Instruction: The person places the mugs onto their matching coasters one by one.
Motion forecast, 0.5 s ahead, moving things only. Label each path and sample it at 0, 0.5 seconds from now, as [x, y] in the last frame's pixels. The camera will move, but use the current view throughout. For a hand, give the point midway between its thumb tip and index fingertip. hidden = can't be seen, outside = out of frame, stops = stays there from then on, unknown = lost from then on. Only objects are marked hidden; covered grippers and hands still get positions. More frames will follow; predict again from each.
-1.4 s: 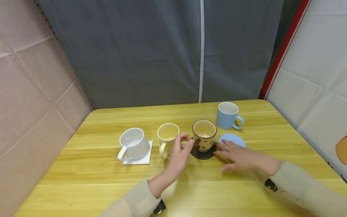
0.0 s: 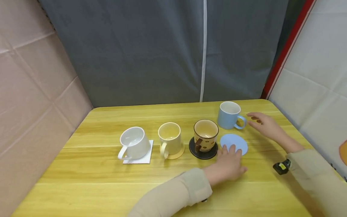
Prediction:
right hand: [249, 119] [242, 117]

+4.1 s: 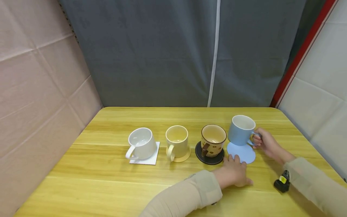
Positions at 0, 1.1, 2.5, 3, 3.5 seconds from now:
light blue mug: [241, 130] [243, 137] [246, 142] stops
right hand: [260, 136] [264, 143] [268, 148] [268, 149] [262, 149]

